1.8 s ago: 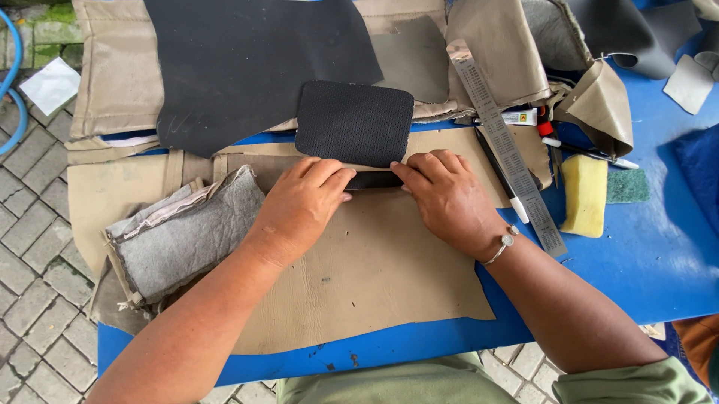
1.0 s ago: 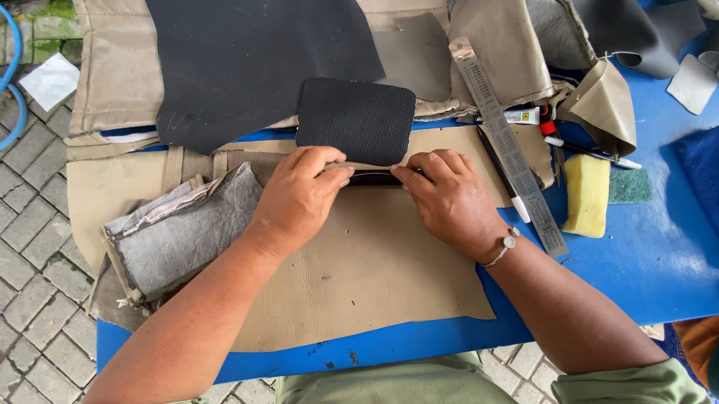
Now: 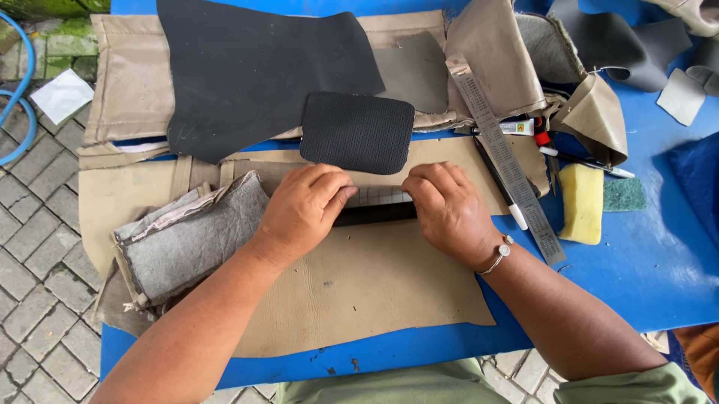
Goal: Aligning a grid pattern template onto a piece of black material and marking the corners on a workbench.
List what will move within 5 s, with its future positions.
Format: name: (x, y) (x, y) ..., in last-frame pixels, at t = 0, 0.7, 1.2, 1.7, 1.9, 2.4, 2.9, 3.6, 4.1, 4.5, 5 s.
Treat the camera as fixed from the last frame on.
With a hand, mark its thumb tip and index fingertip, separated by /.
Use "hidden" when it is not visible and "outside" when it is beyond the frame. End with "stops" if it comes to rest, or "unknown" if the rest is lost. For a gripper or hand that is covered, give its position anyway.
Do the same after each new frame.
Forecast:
white grid-marked sheet with black backing: (374, 205) (373, 203) (372, 169) (368, 171) (366, 168) (393, 160) (402, 163) (379, 186) stops
left hand: (353, 190)/(349, 185) (344, 147)/(338, 142) (338, 94)/(332, 90) (359, 268)/(352, 248) (362, 265)/(351, 251) (347, 211)/(353, 182) (362, 199)/(352, 191) (333, 234)/(331, 222) (321, 224)/(332, 223) (341, 231)/(342, 231) (339, 224)/(336, 223)
right hand: (410, 186)/(405, 183) (379, 267)/(378, 248) (396, 251)/(365, 243) (390, 252)/(388, 251) (399, 245)/(395, 248) (400, 259)/(404, 232) (462, 217)/(454, 228) (446, 221)/(443, 218) (449, 221)/(428, 218) (440, 232)/(426, 233) (419, 220)/(426, 224)

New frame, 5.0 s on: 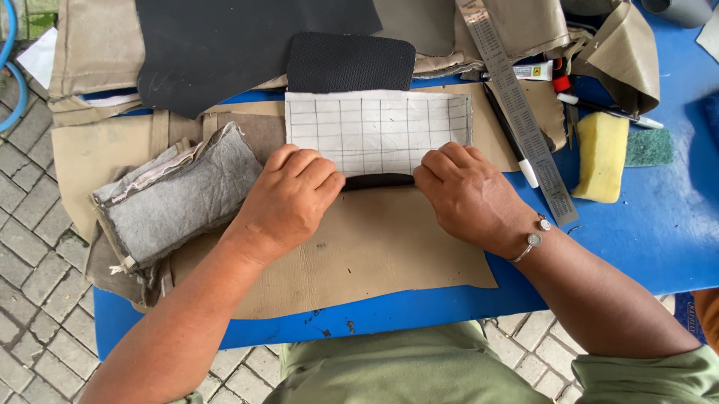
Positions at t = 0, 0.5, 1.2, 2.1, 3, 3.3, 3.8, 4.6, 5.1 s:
white grid-marked sheet with black backing: (377, 138) (380, 136) (378, 137) (376, 133) (372, 135) (370, 133) (368, 132) (362, 126) (364, 137)
left hand: (333, 182)/(331, 182) (333, 185)/(328, 179) (327, 170)/(322, 169) (325, 167)/(326, 145) (318, 164)/(321, 151) (318, 160)/(318, 157) (318, 163)/(316, 155) (312, 152)/(307, 141) (310, 147)/(307, 142)
right hand: (421, 178)/(429, 183) (429, 166)/(426, 166) (422, 163)/(422, 159) (424, 155)/(423, 154) (417, 158)/(421, 152) (418, 153)/(417, 151) (415, 151)/(418, 147) (407, 141)/(416, 127) (410, 137)/(412, 130)

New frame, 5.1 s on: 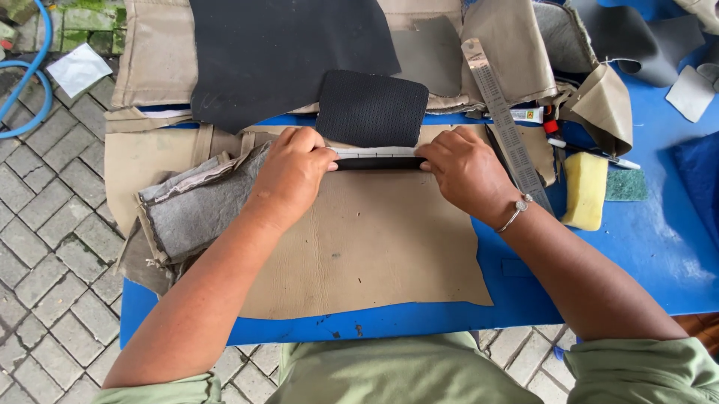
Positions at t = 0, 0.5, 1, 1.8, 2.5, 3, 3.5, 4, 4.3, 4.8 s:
white grid-marked sheet with black backing: (379, 158) (378, 153) (379, 159) (379, 147) (384, 148) (391, 146) (388, 151) (400, 149) stops
left hand: (331, 164)/(328, 160) (335, 161)/(329, 155) (334, 161)/(338, 158) (339, 147)/(340, 144) (338, 144)/(346, 134) (349, 194)/(359, 181) (376, 230)/(375, 190) (374, 227)/(371, 215) (373, 219)/(372, 220) (370, 218)/(367, 219)
right hand: (419, 161)/(421, 155) (419, 158)/(421, 152) (428, 153)/(418, 150) (416, 144)/(418, 138) (430, 145)/(423, 143) (417, 164)/(409, 157) (384, 244)/(380, 206) (435, 222)/(435, 220) stops

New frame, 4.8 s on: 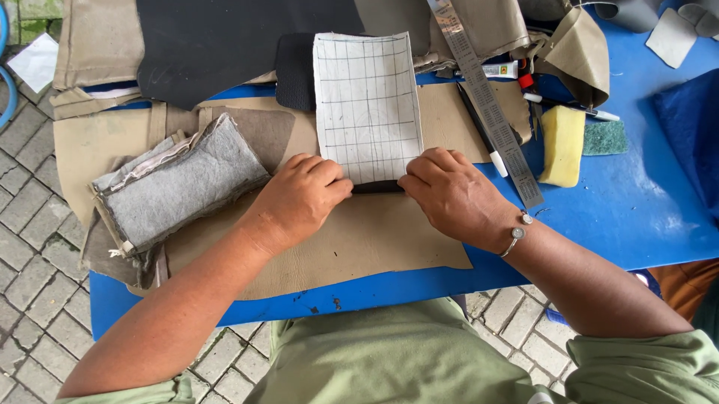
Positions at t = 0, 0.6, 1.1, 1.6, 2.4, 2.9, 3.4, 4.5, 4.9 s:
white grid-marked sheet with black backing: (367, 111) (368, 107) (368, 108) (364, 90) (363, 103) stops
left hand: (342, 190)/(339, 191) (343, 181)/(339, 181) (349, 190)/(344, 182) (349, 173)/(354, 162) (353, 191)/(345, 180) (350, 185)/(349, 170) (343, 181)/(345, 182) (379, 234)/(353, 184) (369, 228)/(351, 188)
right hand: (409, 186)/(410, 185) (410, 170)/(411, 171) (400, 183)/(404, 174) (396, 168)/(394, 165) (386, 188)/(390, 177) (388, 180)/(388, 175) (400, 181)/(388, 184) (407, 205)/(397, 186) (390, 212)/(373, 181)

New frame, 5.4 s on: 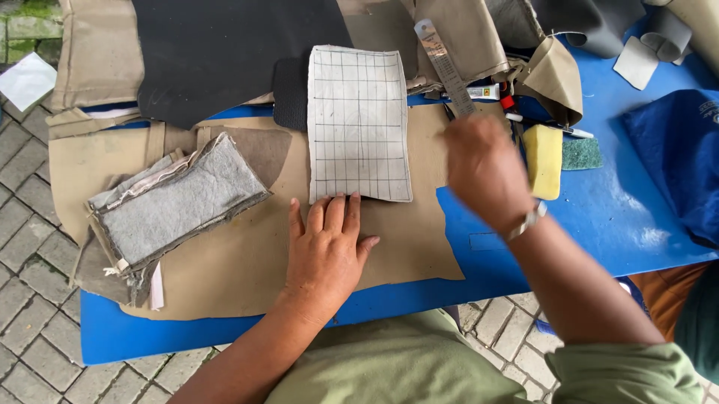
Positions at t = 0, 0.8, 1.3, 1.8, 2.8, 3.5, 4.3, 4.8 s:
white grid-marked sheet with black backing: (358, 123) (354, 122) (349, 123) (351, 123) (343, 122) (350, 123) stops
small white glue tube: (483, 92) (455, 105) (346, 190) (333, 189) (352, 191) (343, 196) (386, 191) (407, 192)
left hand: (377, 242)/(355, 200) (378, 257)/(351, 206) (360, 253)/(327, 210) (347, 246)/(316, 209) (346, 238)/(324, 205) (344, 236)/(317, 213) stops
right hand: (458, 145)/(451, 133) (469, 100)/(438, 104) (343, 196)/(338, 182) (327, 194)/(323, 184) (344, 192)/(343, 187) (334, 197)/(332, 190) (377, 193)/(377, 187) (397, 194)/(395, 188)

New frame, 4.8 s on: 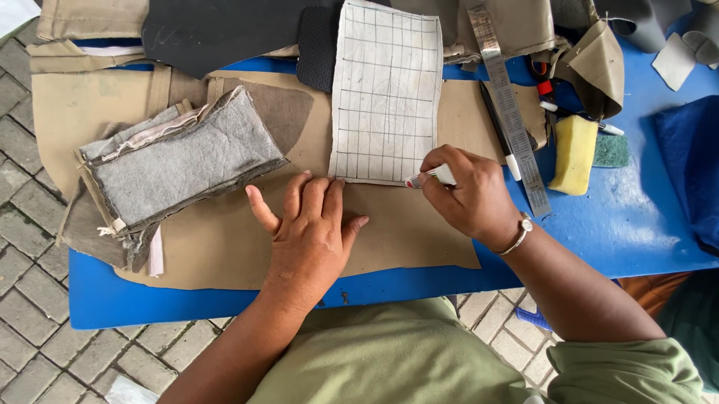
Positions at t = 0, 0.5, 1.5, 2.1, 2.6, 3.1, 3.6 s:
white grid-marked sheet with black backing: (386, 94) (385, 94) (387, 111) stops
small white glue tube: (436, 175) (456, 176) (440, 151) (441, 110) (455, 70) (451, 59) (458, 181)
left hand: (361, 218)/(337, 184) (436, 250)/(415, 197) (428, 261)/(415, 210) (432, 259)/(414, 211) (433, 259)/(416, 213) (434, 259)/(419, 210) (434, 258)/(425, 209)
right hand: (423, 176)/(423, 170) (439, 178)/(444, 167) (424, 149)/(425, 141) (423, 113)/(431, 111) (440, 76)/(445, 71) (437, 61)/(444, 58) (437, 188)/(442, 179)

